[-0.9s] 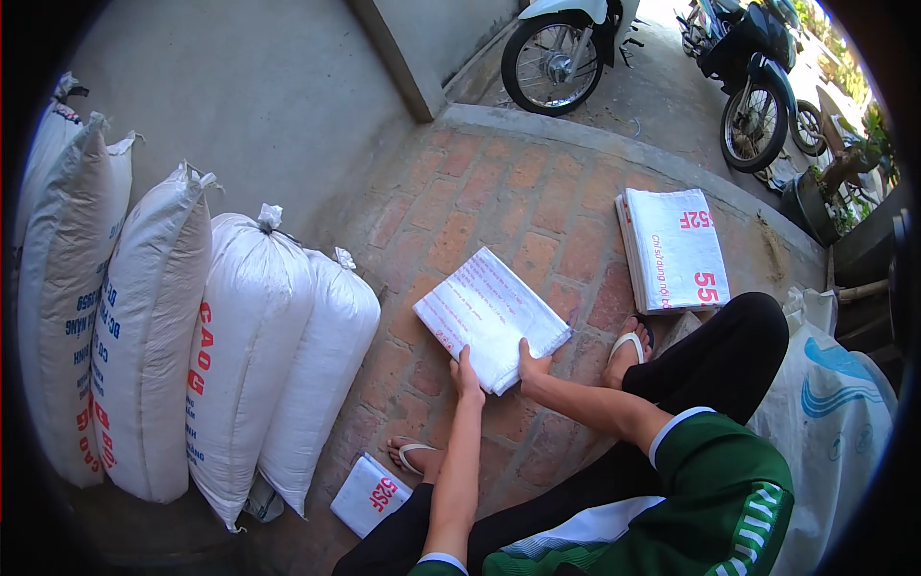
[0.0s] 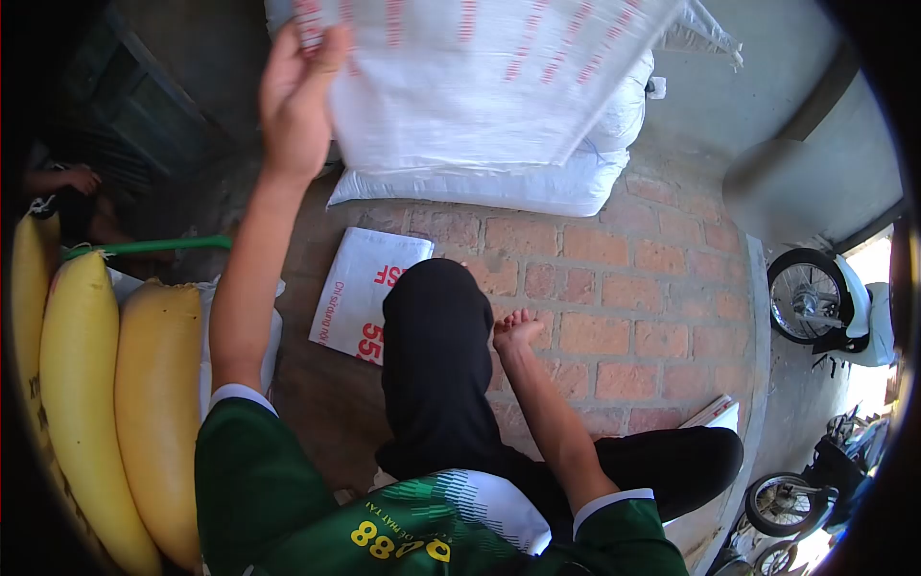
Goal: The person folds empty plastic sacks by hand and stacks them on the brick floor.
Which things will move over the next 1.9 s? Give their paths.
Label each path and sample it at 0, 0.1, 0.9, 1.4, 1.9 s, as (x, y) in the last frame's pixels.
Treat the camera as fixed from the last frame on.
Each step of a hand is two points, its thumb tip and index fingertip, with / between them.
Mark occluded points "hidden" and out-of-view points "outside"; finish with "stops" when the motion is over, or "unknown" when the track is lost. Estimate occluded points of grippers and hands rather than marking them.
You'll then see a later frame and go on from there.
folded white plastic sack with red print: (475, 75) (383, 102) (361, 283) (432, 295) (432, 295)
left hand: (338, 39)/(349, 21) (264, 96)/(278, 76) (337, 276)/(329, 268) (423, 257)/(432, 244) (476, 229)/(483, 225)
right hand: (540, 317)/(523, 306) (542, 320)/(527, 310) (614, 334)/(605, 332) (739, 422)/(739, 426) (681, 442)/(682, 457)

